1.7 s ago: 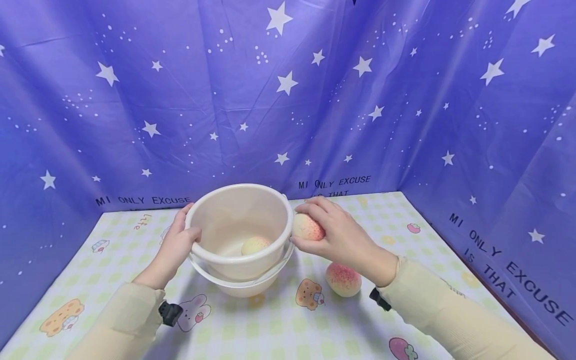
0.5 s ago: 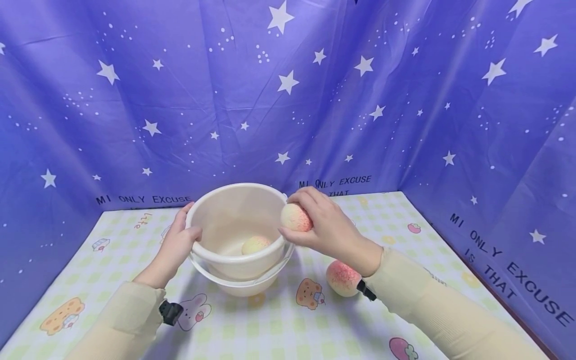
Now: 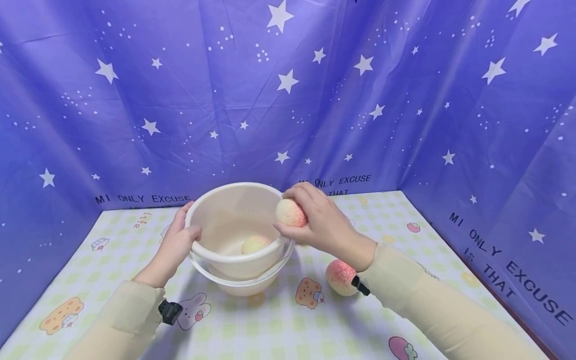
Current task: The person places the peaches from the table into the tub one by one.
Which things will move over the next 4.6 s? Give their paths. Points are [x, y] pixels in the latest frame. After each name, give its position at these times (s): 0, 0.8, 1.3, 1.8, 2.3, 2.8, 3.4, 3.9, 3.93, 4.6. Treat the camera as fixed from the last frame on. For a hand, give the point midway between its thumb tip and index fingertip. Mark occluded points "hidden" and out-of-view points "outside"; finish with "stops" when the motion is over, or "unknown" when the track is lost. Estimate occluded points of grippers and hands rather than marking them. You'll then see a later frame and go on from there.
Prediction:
yellow and pink peach: [292, 214] [283, 211] [274, 211] [268, 215] [261, 216] [253, 216] [249, 212] [244, 210] stops
right hand: [288, 213] [279, 210] [270, 211] [263, 215] [257, 218] [249, 217] [244, 213] [239, 210] stops

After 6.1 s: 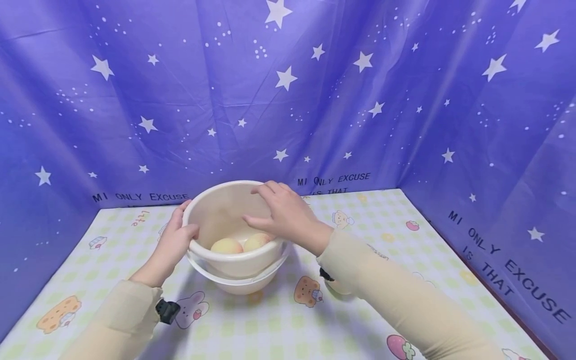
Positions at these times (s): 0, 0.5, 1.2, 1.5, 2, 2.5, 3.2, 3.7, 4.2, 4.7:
right hand: [255, 206] [269, 209] [284, 216] [289, 218] [299, 224] [308, 234] [320, 245] [326, 253] [333, 257] [337, 261]

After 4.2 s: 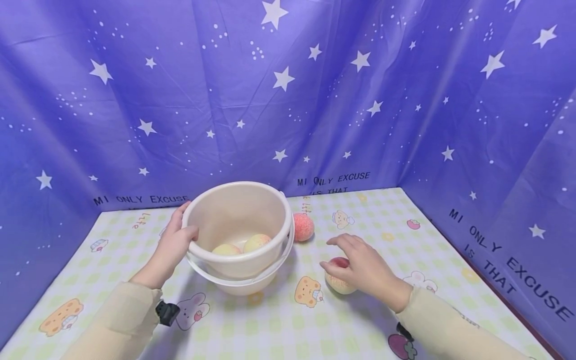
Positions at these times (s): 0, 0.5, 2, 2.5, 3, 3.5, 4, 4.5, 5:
yellow and pink peach: [342, 276] [342, 276] [339, 274] [339, 274] [338, 274] [338, 274] [336, 269] [337, 263] [337, 255]
right hand: [333, 256] [337, 260] [334, 269] [333, 271] [333, 272] [333, 272] [332, 266] [334, 258] [335, 251]

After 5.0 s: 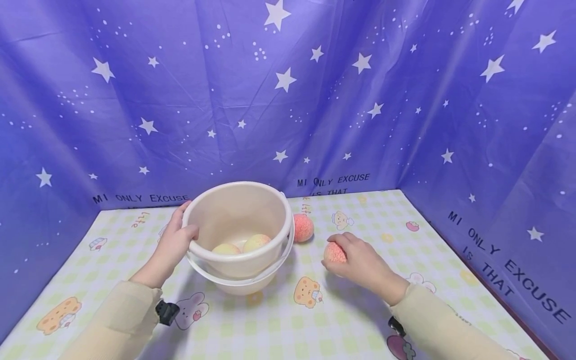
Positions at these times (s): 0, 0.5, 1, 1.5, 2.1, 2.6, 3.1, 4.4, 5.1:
yellow and pink peach: [337, 256] [339, 250] [339, 247] [339, 243] [338, 239] [336, 235] [334, 229] [330, 222] [324, 218]
right hand: [334, 252] [336, 247] [336, 243] [335, 240] [334, 237] [331, 233] [330, 226] [325, 219] [321, 214]

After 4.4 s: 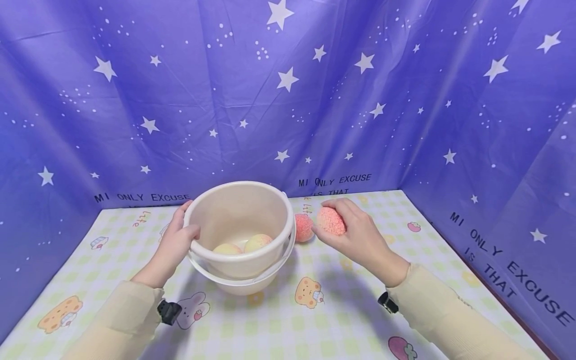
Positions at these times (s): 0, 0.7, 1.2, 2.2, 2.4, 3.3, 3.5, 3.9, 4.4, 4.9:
yellow and pink peach: [332, 222] [326, 218] [320, 214] [305, 205] [302, 203] [286, 202] [282, 202] [274, 203] [264, 207] [254, 210]
right hand: [327, 219] [323, 214] [317, 211] [301, 204] [298, 201] [281, 203] [277, 203] [270, 204] [260, 207] [250, 211]

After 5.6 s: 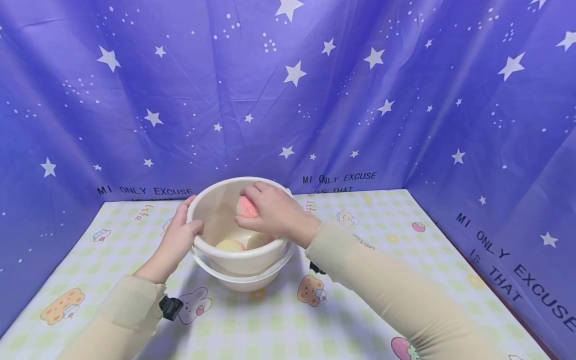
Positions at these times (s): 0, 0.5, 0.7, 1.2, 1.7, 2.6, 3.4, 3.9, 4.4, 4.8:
yellow and pink peach: [250, 207] [248, 206] [248, 206] [248, 206] [246, 224] [247, 232] stops
right hand: [246, 207] [245, 207] [244, 206] [245, 207] [244, 202] [257, 193] [288, 193] [299, 195] [305, 195] [309, 199]

